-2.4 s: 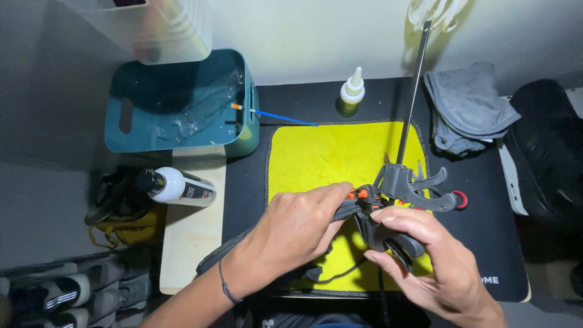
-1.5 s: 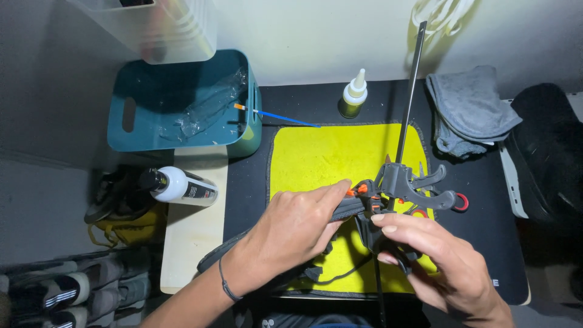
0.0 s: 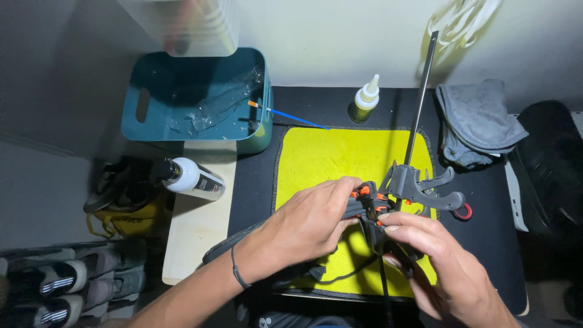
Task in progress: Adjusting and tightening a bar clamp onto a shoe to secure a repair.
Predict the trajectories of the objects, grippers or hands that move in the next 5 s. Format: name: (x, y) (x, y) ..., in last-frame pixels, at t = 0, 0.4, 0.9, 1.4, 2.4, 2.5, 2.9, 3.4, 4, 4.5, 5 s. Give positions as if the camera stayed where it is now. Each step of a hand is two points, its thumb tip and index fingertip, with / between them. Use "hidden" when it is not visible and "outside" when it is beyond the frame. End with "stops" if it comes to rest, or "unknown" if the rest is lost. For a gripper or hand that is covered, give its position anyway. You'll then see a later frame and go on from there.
left hand: (354, 219)/(359, 191) (351, 222)/(361, 194) (349, 222)/(353, 201) (348, 222)/(359, 202) (350, 220)/(351, 206) (349, 221)/(355, 208) (348, 220)/(353, 209) (351, 219)/(357, 206) (354, 220)/(358, 202) (353, 221)/(358, 197) (351, 220)/(353, 209)
right hand: (393, 262)/(392, 231) (394, 271)/(382, 240) (386, 282)/(387, 231) (381, 260)/(382, 241) (382, 275)/(396, 236) (383, 261)/(396, 236) (381, 266)/(396, 239) (383, 267)/(402, 240) (386, 267)/(403, 237) (380, 279)/(399, 234) (388, 265)/(403, 237)

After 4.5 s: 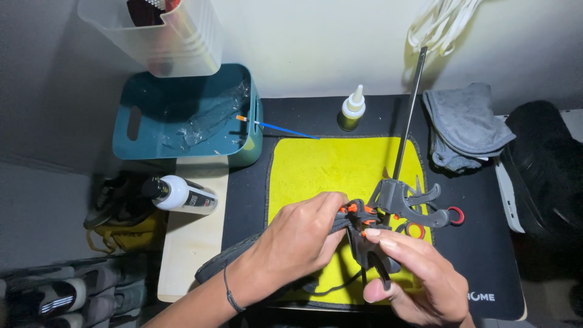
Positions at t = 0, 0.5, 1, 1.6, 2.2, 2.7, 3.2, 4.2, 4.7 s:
black shoe: (290, 286) (290, 286) (290, 287) (291, 287) (299, 290) (311, 273) (309, 269) (316, 268) (303, 276)
grey and orange bar clamp: (364, 251) (365, 251) (365, 251) (364, 252) (370, 252) (366, 248) (364, 246) (380, 247) (376, 247)
left hand: (340, 230)/(344, 206) (338, 230)/(339, 218) (338, 230)/(338, 217) (339, 230)/(336, 221) (341, 231)/(345, 208) (343, 226)/(350, 200) (341, 223)/(351, 197) (358, 220)/(373, 200) (350, 224)/(365, 200)
right hand: (364, 289)/(381, 243) (374, 275)/(386, 246) (370, 283)/(382, 249) (372, 274)/(384, 245) (373, 307)/(402, 265) (407, 232)/(417, 220) (388, 230)/(387, 212) (382, 224)/(401, 211) (385, 256)/(382, 224)

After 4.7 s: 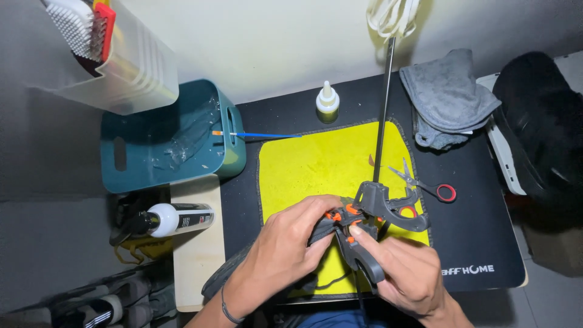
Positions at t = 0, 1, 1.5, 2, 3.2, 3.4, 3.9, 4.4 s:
black shoe: (287, 292) (270, 297) (270, 303) (275, 308) (289, 295) (290, 296) (281, 275) (281, 257)
grey and orange bar clamp: (373, 200) (370, 199) (372, 198) (358, 191) (348, 186) (349, 186) (358, 188) (354, 187)
grey and orange bar clamp: (355, 252) (353, 252) (352, 251) (351, 249) (346, 243) (349, 243) (354, 244) (350, 239)
left hand: (328, 233)/(339, 208) (316, 242)/(312, 216) (315, 250)/(298, 214) (311, 252)/(293, 227) (313, 250)/(298, 221) (316, 250)/(300, 223) (323, 248)/(323, 203) (316, 234)/(329, 203)
right hand: (365, 260)/(359, 229) (358, 266)/(352, 227) (355, 259)/(353, 228) (360, 255)/(349, 226) (354, 220)/(357, 207) (355, 218)/(357, 209) (355, 216)/(349, 195) (350, 217)/(353, 197)

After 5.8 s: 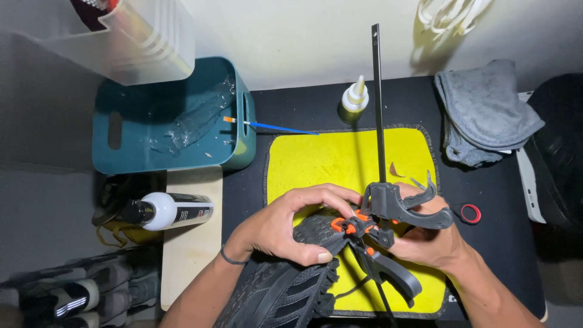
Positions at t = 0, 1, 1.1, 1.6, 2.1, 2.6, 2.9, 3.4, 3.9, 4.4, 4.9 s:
black shoe: (287, 282) (285, 290) (284, 292) (284, 295) (292, 298) (292, 311) (292, 315) (287, 315) (291, 324) outside (299, 327)
grey and orange bar clamp: (384, 200) (383, 202) (382, 202) (386, 207) (395, 207) (398, 205) (394, 205) (387, 202) stops
grey and orange bar clamp: (375, 264) (372, 270) (371, 270) (376, 274) (387, 274) (391, 273) (388, 274) (382, 270) stops
left hand: (327, 254)/(352, 218) (322, 261)/(346, 224) (321, 260)/(346, 223) (324, 264)/(347, 227) (336, 264)/(358, 229) (340, 261)/(351, 225) (340, 257)/(345, 219) (336, 262)/(342, 220) (341, 268)/(341, 218) (340, 261)/(335, 222) (342, 255)/(329, 224)
right hand: (364, 238)/(366, 215) (365, 242)/(361, 216) (363, 242)/(363, 212) (437, 279)/(432, 280) (408, 309)/(398, 267) (408, 305)/(398, 259) (401, 301)/(397, 260) (394, 293)/(390, 258) stops

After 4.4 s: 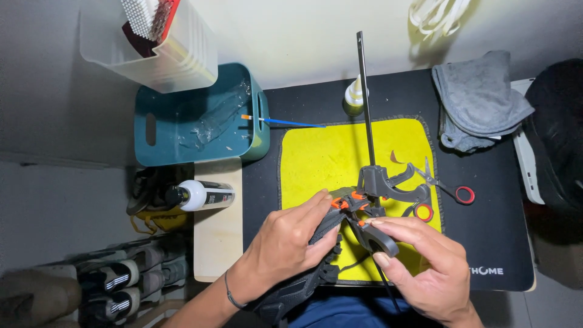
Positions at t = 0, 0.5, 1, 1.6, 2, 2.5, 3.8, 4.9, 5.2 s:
grey and orange bar clamp: (375, 181) (375, 180) (374, 180) (372, 177) (360, 169) (364, 172) (363, 171) (361, 169) (359, 167)
grey and orange bar clamp: (368, 235) (369, 235) (367, 234) (366, 232) (357, 229) (354, 233) stops
left hand: (336, 230)/(332, 198) (339, 225)/(328, 200) (341, 222)/(325, 202) (344, 219)/(328, 203) (331, 212)/(322, 205) (331, 215)/(326, 193) (333, 214)/(319, 208) (323, 222)/(315, 203) (321, 220)/(315, 205)
right hand: (377, 253)/(376, 226) (378, 251)/(375, 227) (376, 251)/(375, 227) (374, 250)/(375, 223) (359, 255)/(355, 217) (367, 249)/(356, 225) (369, 246)/(354, 215) (370, 232)/(350, 216) (373, 236)/(349, 225)

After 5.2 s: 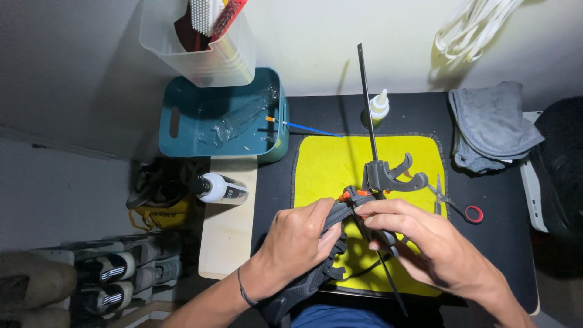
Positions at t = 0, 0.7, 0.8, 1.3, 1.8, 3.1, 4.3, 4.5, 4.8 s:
grey and orange bar clamp: (378, 175) (377, 175) (377, 174) (378, 176) (378, 176) (370, 172) (366, 168) (368, 169) (364, 166)
grey and orange bar clamp: (370, 232) (369, 233) (370, 233) (369, 233) (368, 233) (358, 229) (357, 240) stops
left hand: (337, 223)/(332, 207) (337, 224)/(333, 188) (335, 226)/(332, 198) (337, 227)/(363, 201) (337, 224)/(363, 199) (336, 226)/(328, 180) (337, 225)/(322, 184) stops
right hand: (392, 239)/(370, 226) (385, 246)/(369, 221) (382, 247)/(369, 222) (390, 242)/(367, 222) (390, 241)/(365, 220) (360, 240)/(366, 234) (391, 256)/(354, 234) (390, 253)/(358, 238) (380, 255)/(356, 234)

